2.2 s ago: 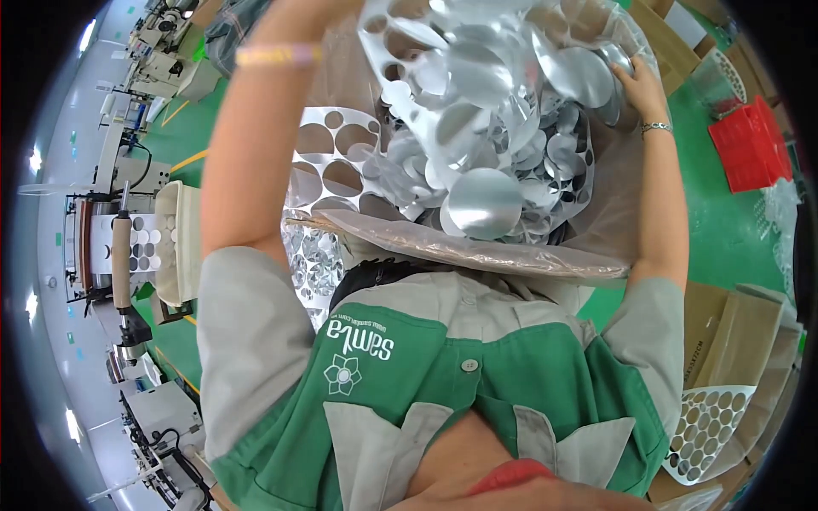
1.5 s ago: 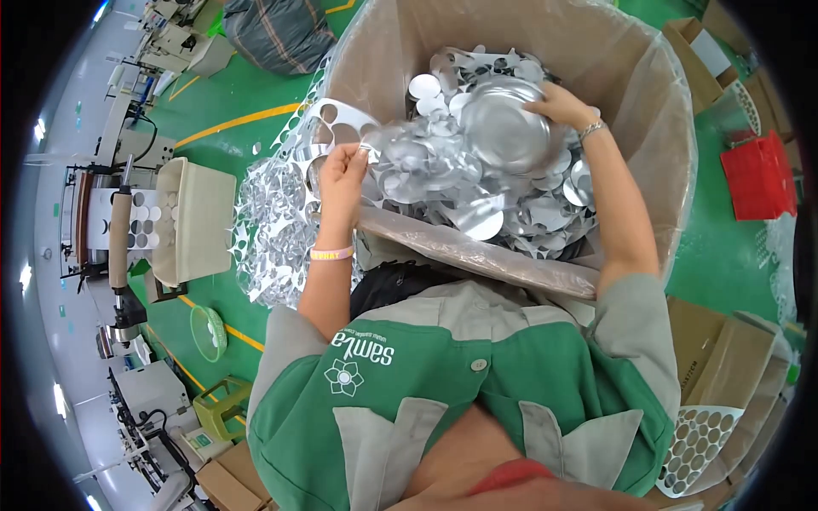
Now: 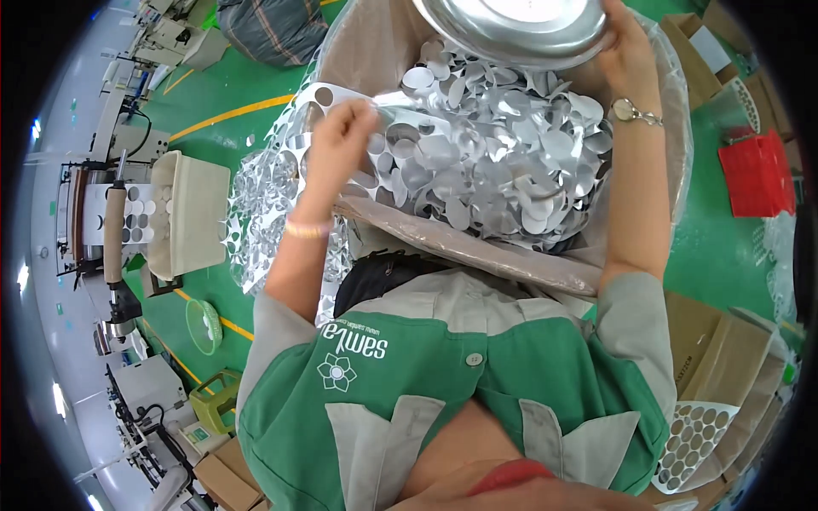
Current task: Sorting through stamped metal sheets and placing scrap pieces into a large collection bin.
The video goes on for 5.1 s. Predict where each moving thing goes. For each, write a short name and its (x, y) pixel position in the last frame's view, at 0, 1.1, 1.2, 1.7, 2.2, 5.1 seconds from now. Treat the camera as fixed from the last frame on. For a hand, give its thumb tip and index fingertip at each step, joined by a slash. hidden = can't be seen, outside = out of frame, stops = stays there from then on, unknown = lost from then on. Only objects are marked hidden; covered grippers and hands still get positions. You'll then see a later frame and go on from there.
stainless steel bowl: (511, 20) (550, 113) (533, 113) (500, 104) (555, 7) (540, 86)
long perforated silver foil strip: (383, 138) (346, 93) (365, 95) (388, 154) (368, 76) (347, 71)
left hand: (373, 120)/(376, 117) (212, 46)/(228, 34) (323, 20)/(313, 7) (416, 155)/(421, 126) outside outside
right hand: outside (561, 115)/(575, 102) (548, 110)/(564, 98) (506, 90)/(525, 84) outside (543, 75)/(566, 72)

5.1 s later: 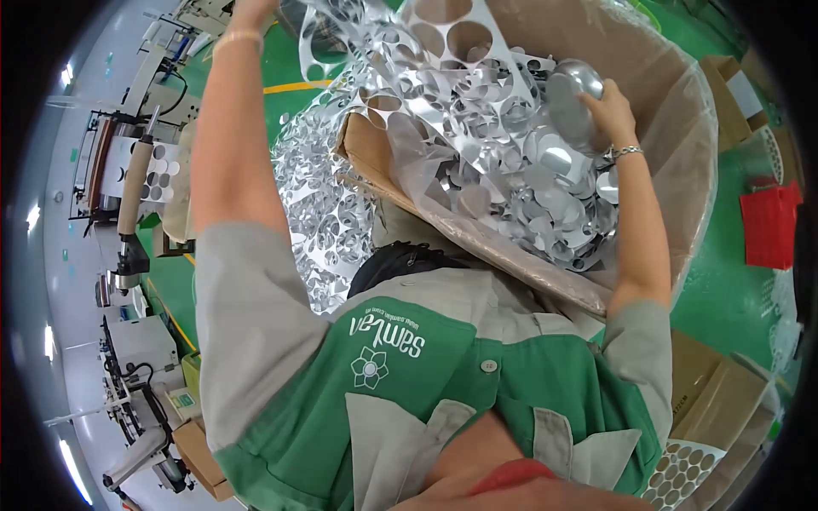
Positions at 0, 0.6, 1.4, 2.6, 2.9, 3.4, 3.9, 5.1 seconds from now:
stainless steel bowl: (575, 105) (687, 230) (614, 359) (595, 392) (616, 371) (607, 373) (612, 346) (659, 68)
long perforated silver foil strip: (390, 64) (420, 60) (370, 61) (391, 87) (391, 87) (391, 87) (391, 87) (462, 26)
clear plastic bin liner: (537, 160) (537, 160) (523, 153) (523, 169) (536, 167) (522, 182) (526, 179) (541, 157)
left hand: outside (400, 99)/(417, 88) (387, 122)/(394, 106) (322, 185)/(325, 183) (314, 156)/(292, 118) (361, 199)/(336, 149) (361, 206)/(367, 199) outside
right hand: (579, 94)/(602, 94) (741, 121)/(745, 133) (568, 299)/(575, 290) (626, 353)/(629, 353) (684, 324)/(665, 342) (658, 326)/(655, 317) (651, 307)/(647, 304) (713, 43)/(719, 43)

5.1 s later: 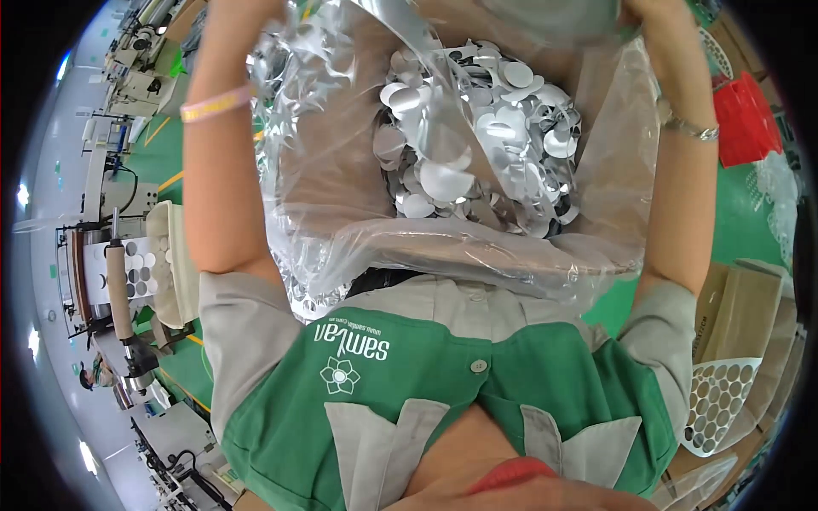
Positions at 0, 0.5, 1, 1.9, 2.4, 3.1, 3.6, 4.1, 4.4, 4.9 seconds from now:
stainless steel bowl: (556, 17) (514, 159) (428, 128) (503, 107) (488, 46) (414, 150) (444, 179) (461, 153) (460, 174) (465, 172)
long perforated silver foil strip: (345, 57) (271, 101) (235, 74) (150, 117) (202, 107) (352, 107) (428, 75) (386, 45) (346, 79) (349, 72)
left hand: outside (209, 60)/(223, 44) (155, 28)/(166, 4) unknown
right hand: outside (504, 138)/(511, 125) (459, 114)/(472, 110) (487, 87)/(500, 79) (533, 9)/outside (396, 128)/(394, 79) (403, 103)/(409, 85) (444, 65)/(444, 55) (434, 95)/(433, 92) (430, 86)/(433, 87)

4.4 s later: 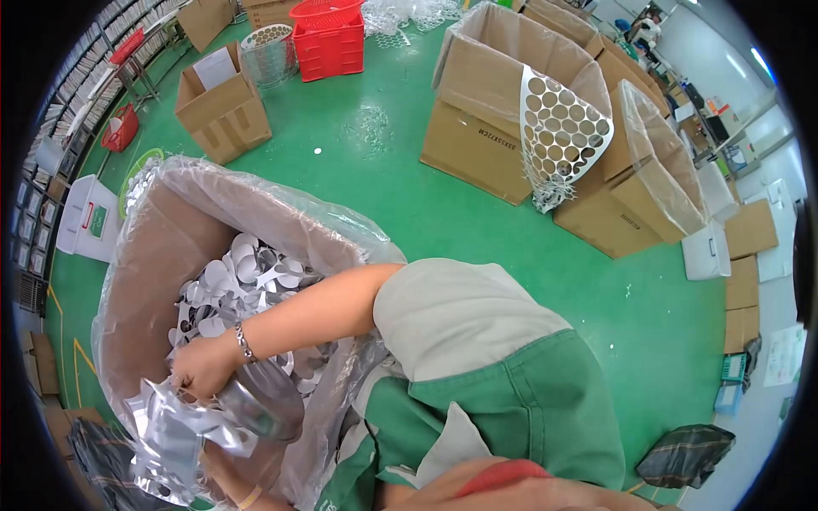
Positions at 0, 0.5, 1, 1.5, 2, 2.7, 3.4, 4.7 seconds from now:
stainless steel bowl: (262, 399) (260, 397) (239, 367) (239, 373) (246, 364) (260, 366) (270, 367) (295, 277)
long perforated silver foil strip: (176, 437) (170, 436) (151, 392) (151, 405) (162, 411) (239, 350) (188, 360) outside
left hand: (194, 420)/(187, 421) (212, 431)/(201, 425) (227, 428)/(213, 414) (230, 427)/(223, 416) (227, 426)/(218, 417) (279, 402)/(258, 380) (250, 406)/(240, 394) unknown
right hand: (196, 398)/(195, 394) (188, 400)/(190, 394) (172, 356)/(177, 340) (167, 342)/(182, 345) (194, 369)/(189, 356) (289, 418)/(275, 422) (221, 377)/(207, 373) (262, 281)/(253, 267)

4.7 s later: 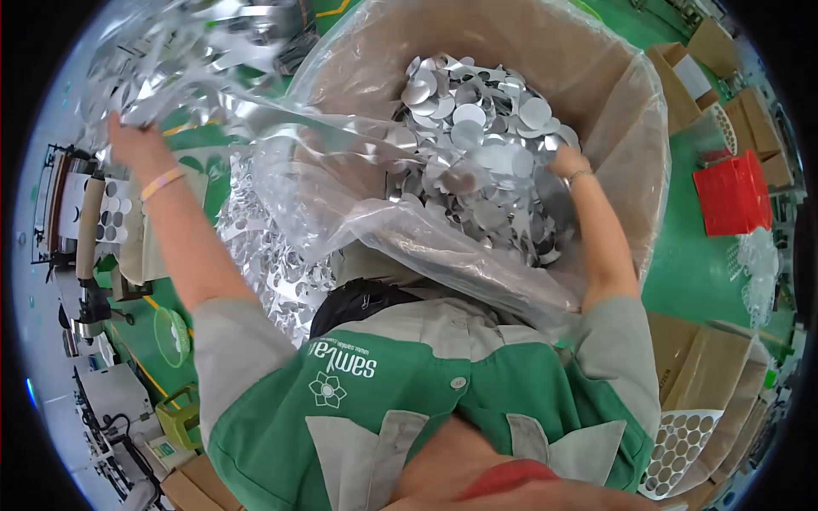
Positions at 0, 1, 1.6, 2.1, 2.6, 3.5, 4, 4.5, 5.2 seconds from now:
stainless steel bowl: (552, 198) (605, 119) (619, 127) (614, 139) (605, 125) (610, 127) (601, 135) (561, 101) (493, 188)
long perforated silver foil strip: (192, 70) (297, 161) stops
narrow silver foil scrap strip: hidden hidden hidden hidden hidden hidden (439, 106) (468, 162) (459, 138)
left hand: (118, 110)/(128, 103) (471, 148)/(473, 138) (487, 189)/(491, 180) (481, 204)/(485, 187) (491, 189)/(479, 188) (459, 175)/(461, 169) (426, 85)/(430, 92) (443, 148)/(453, 144) (445, 140)/(440, 141)
right hand: (546, 164)/(555, 152) (615, 106)/(633, 110) (628, 116)/(640, 116) (612, 125)/(624, 125) (620, 128)/(631, 127) (614, 114)/(626, 111) (605, 120)/(618, 119) (570, 106)/(578, 106) (508, 209)/(511, 202)

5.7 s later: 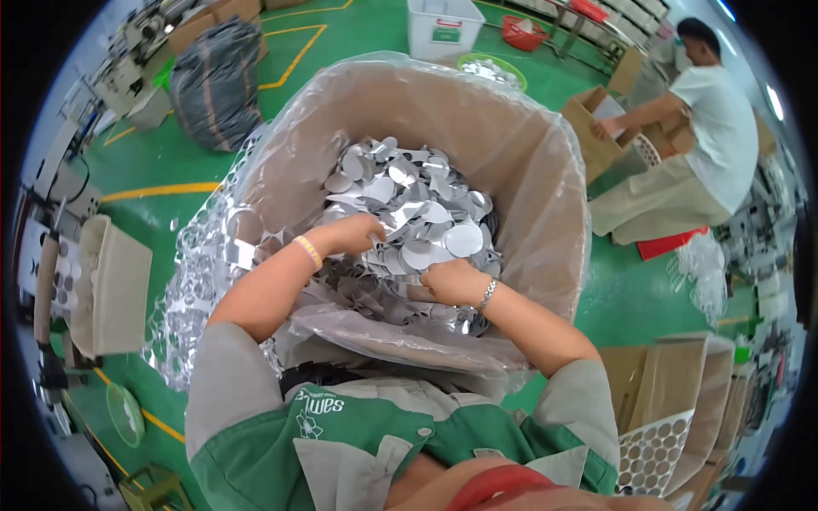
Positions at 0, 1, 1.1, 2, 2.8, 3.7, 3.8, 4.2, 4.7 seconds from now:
stainless steel bowl: (428, 284) (429, 286) (429, 284) (474, 180) (645, 285) (549, 280) (536, 281) (496, 281) hidden
narrow silver foil scrap strip: (391, 230) (396, 231) (397, 230) (388, 223) (394, 225) (399, 221) (403, 223) (396, 223) (414, 249)
left hand: (366, 243)/(383, 240) (362, 244)/(377, 234) (362, 244)/(377, 234) (357, 242)/(372, 231) (366, 238)/(382, 227) (364, 243)/(381, 232) (364, 243)/(382, 232) (360, 242)/(377, 235) (396, 240)/(398, 240)
right hand: (432, 291)/(434, 287) (430, 287)/(433, 283) (427, 287)/(436, 280) (505, 174)/(501, 170) (719, 407)/(767, 308) (567, 258)/(613, 183) (550, 243)/(584, 179) (513, 209)/(523, 180) (448, 277)/(458, 270)

